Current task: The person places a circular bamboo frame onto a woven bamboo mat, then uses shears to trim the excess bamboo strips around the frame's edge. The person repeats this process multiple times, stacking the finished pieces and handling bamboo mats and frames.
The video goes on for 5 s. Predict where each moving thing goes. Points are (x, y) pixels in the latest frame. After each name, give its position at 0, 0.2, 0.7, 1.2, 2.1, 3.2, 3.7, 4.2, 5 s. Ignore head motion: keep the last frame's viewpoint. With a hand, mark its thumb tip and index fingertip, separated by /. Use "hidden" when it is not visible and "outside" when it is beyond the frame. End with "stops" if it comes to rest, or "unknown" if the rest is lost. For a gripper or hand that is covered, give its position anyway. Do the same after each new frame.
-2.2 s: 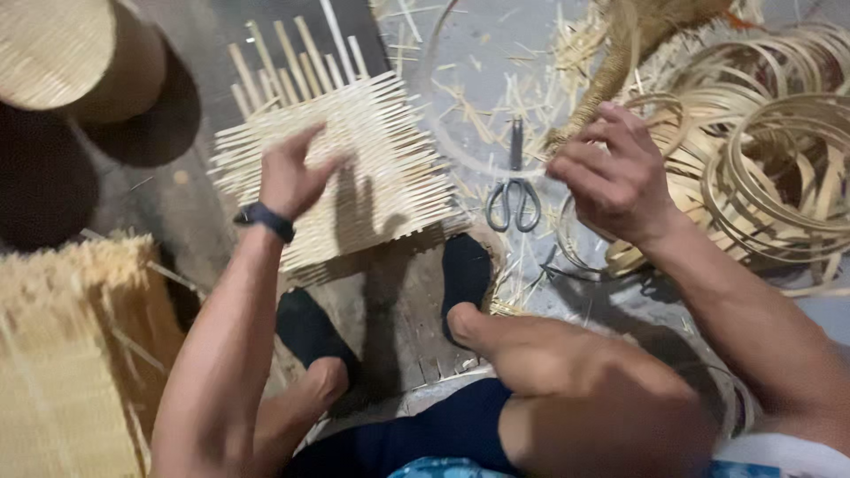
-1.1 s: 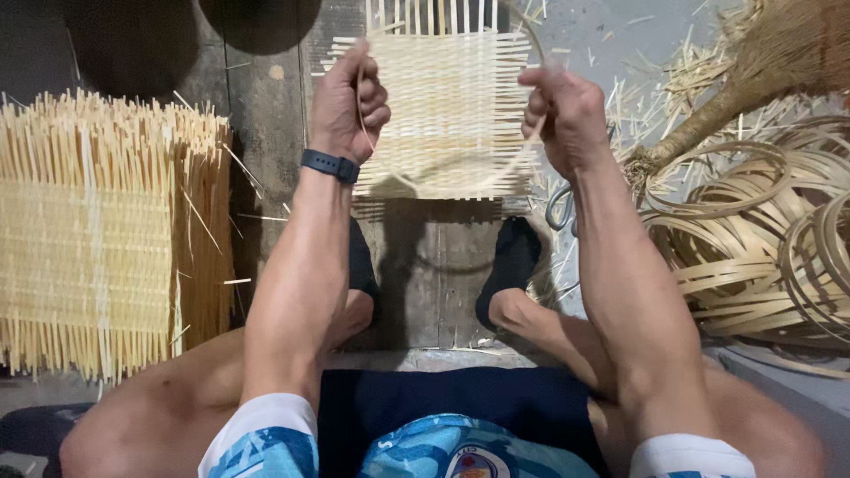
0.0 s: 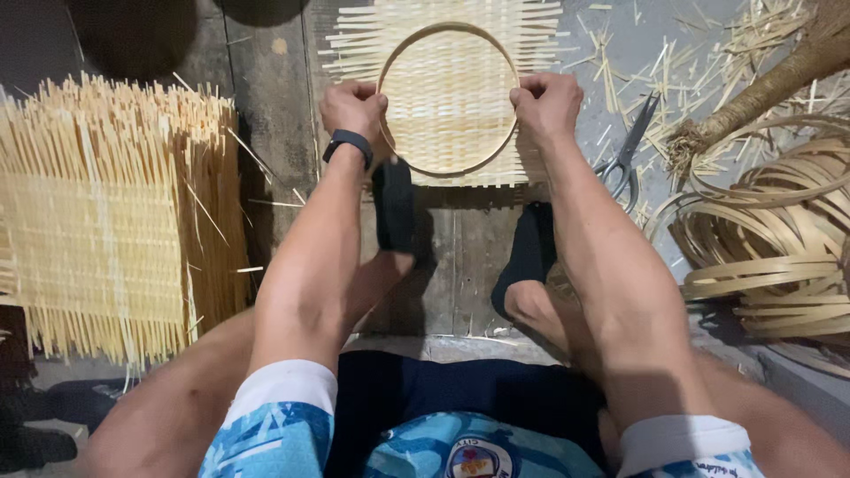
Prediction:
circular bamboo frame: (448, 98) (452, 110) (450, 113) (463, 107) (464, 125) (469, 118) (486, 132) (481, 128) (496, 135)
woven bamboo mat: (448, 90) (448, 90) (448, 90) (466, 90) (465, 121) (470, 110) (492, 132) (483, 127) (496, 134)
metal shears: (626, 159) (626, 159) (626, 159) (626, 159) (626, 159) (621, 172) (648, 132) (575, 163) (567, 134)
round wooden mold with handle: hidden hidden hidden hidden hidden (472, 114) (487, 133) (484, 128) (501, 135)
left hand: (380, 102)/(377, 94) (384, 108)/(378, 101) (385, 111)/(377, 104) (442, 36)/(443, 27) (444, 35)/(431, 58) (513, 141)/(442, 74) (498, 182)/(511, 93) (486, 158)/(474, 100) (479, 163)/(503, 98)
right hand: (518, 95)/(521, 90) (520, 99)/(524, 94) (521, 104)/(526, 95) (418, 184)/(422, 123) (504, 32)/(499, 42) (604, 197)/(608, 194) (619, 162)/(620, 171) (560, 184)/(566, 206) (583, 149)/(596, 133)

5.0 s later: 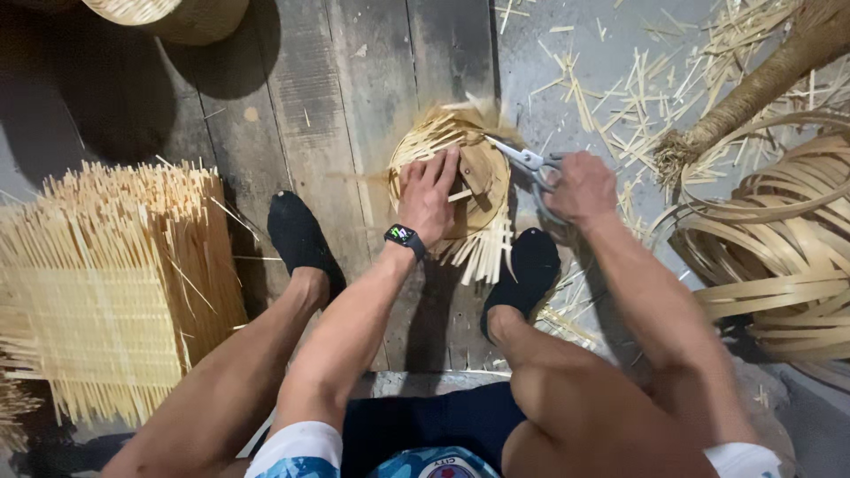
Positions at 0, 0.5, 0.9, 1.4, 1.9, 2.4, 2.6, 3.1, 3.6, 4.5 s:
circular bamboo frame: (452, 179) (451, 171) (458, 162) (465, 173) (454, 164) (464, 166) (470, 173) (455, 170) stops
woven bamboo mat: (449, 179) (445, 167) (454, 157) (461, 166) (447, 161) (461, 159) (468, 166) (456, 166) stops
metal shears: (531, 165) (540, 161) (553, 155) (551, 161) (556, 151) (557, 154) (551, 163) (548, 156) (560, 155) (632, 110)
left hand: (441, 205)/(451, 146) (468, 196)/(406, 143) (469, 199)/(438, 133) (456, 212)/(466, 134) (481, 179)/(410, 145) (473, 206)/(439, 133) (477, 206)/(456, 130) (484, 201)/(468, 147) (477, 202)/(438, 129) (461, 211)/(459, 137)
right hand: (545, 179)/(557, 162) (553, 173)/(570, 162) (565, 165)/(573, 160) (564, 174)/(579, 149) (556, 173)/(592, 148) (565, 170)/(578, 164) (554, 164)/(568, 156) (555, 165)/(570, 172) (561, 161)/(576, 156) (607, 113)/(623, 117)

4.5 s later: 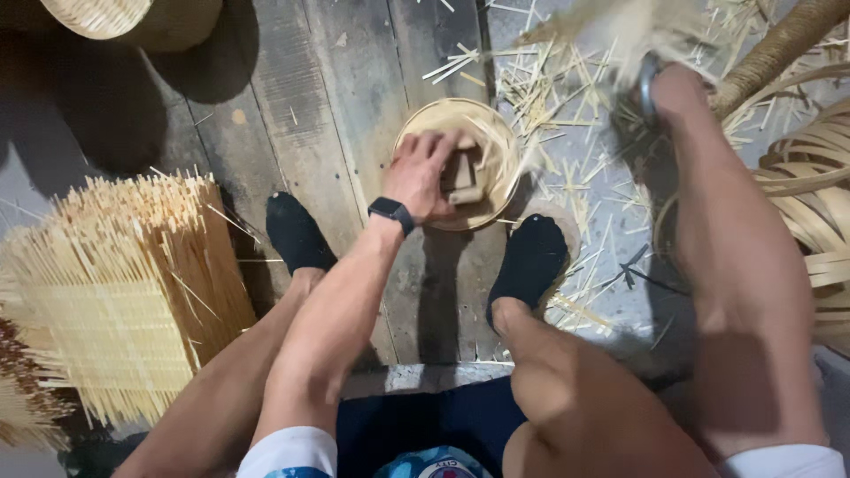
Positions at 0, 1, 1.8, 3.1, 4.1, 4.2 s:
circular bamboo frame: (457, 163) (463, 186) (464, 183) (442, 165) (410, 105) (402, 89)
woven bamboo mat: (457, 163) (463, 186) (464, 183) (442, 165) (410, 105) (402, 89)
metal shears: (647, 82) (628, 118) (628, 118) (628, 118) hidden hidden
round wooden mold with handle: (458, 169) (461, 193) (465, 187) (451, 168) (576, 154) (587, 148)
left hand: (463, 206)/(456, 129) (439, 89)/(437, 95) (410, 176)/(407, 172) (391, 163)/(409, 176) (428, 186)/(436, 155) (402, 176)/(412, 144)
right hand: (620, 87)/(640, 90) (513, 175)/(516, 177) (516, 198)/(511, 201) (435, 211)/(481, 137) (554, 174)/(619, 120) (561, 169)/(628, 111)

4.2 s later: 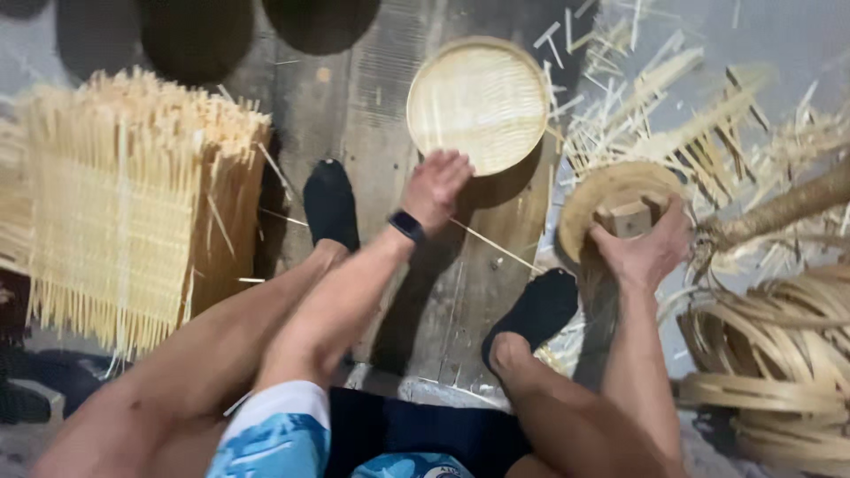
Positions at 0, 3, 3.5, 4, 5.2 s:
circular bamboo frame: (478, 106) hidden outside stops
woven bamboo mat: (478, 106) hidden outside stops
round wooden mold with handle: (622, 216) (557, 232) (557, 232) (634, 244) hidden
woven bamboo mat: hidden (63, 227) (63, 227) (83, 249) (500, 196)

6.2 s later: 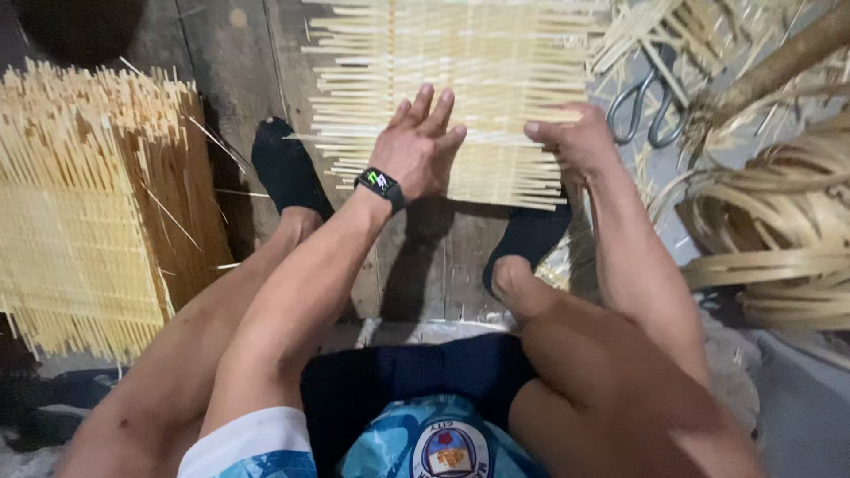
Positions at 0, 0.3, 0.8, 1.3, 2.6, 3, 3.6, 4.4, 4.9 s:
circular bamboo frame: hidden hidden (834, 112) outside (767, 11) (721, 101) (515, 43) (458, 48) (453, 101)
left hand: (443, 158)/(463, 130) (440, 181)/(466, 135) (433, 187)/(464, 131) (438, 175)/(457, 129) outside (586, 213)/(630, 205) outside/(404, 25) (358, 46)/(364, 45) (384, 94)/(378, 83)
right hand: (529, 135)/(530, 120) (619, 142)/(641, 136) (796, 178)/(803, 174) (843, 197)/(845, 177) outside outside/(846, 122) outside/(616, 25) (550, 57)/(553, 51) (525, 101)/(533, 93)

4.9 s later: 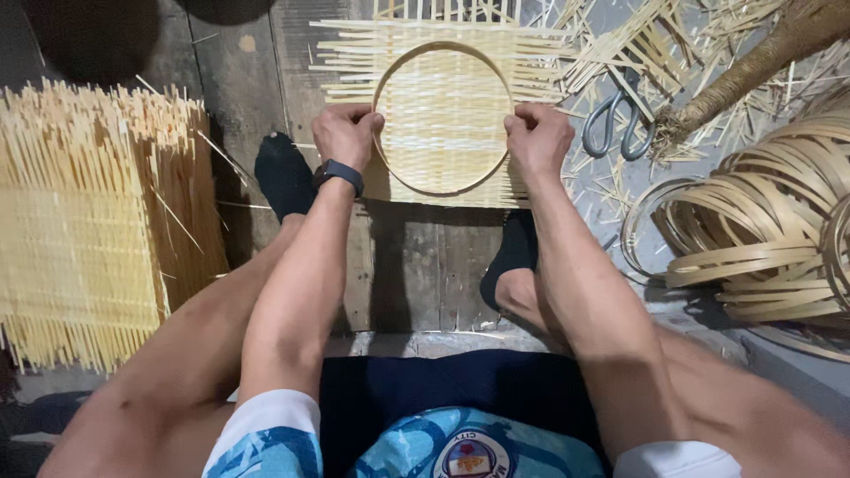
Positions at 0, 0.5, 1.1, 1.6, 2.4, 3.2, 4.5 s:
woven bamboo mat: (445, 109) (445, 109) (445, 109) (448, 115) (452, 112) (453, 136) (437, 116)
circular bamboo frame: (442, 119) (442, 120) (438, 126) (448, 131) (448, 129) (453, 134) (438, 116)
left hand: (375, 115)/(370, 105) (375, 121)/(370, 113) (371, 127)/(363, 116) (425, 75)/(424, 51) (429, 61)/(432, 49) (438, 50)/(435, 67) (434, 53)/(418, 59)
right hand: (512, 117)/(519, 110) (512, 123)/(516, 114) (506, 129)/(513, 123) (415, 213)/(419, 137) (426, 188)/(416, 141) (467, 56)/(466, 59) (638, 68)/(649, 77)

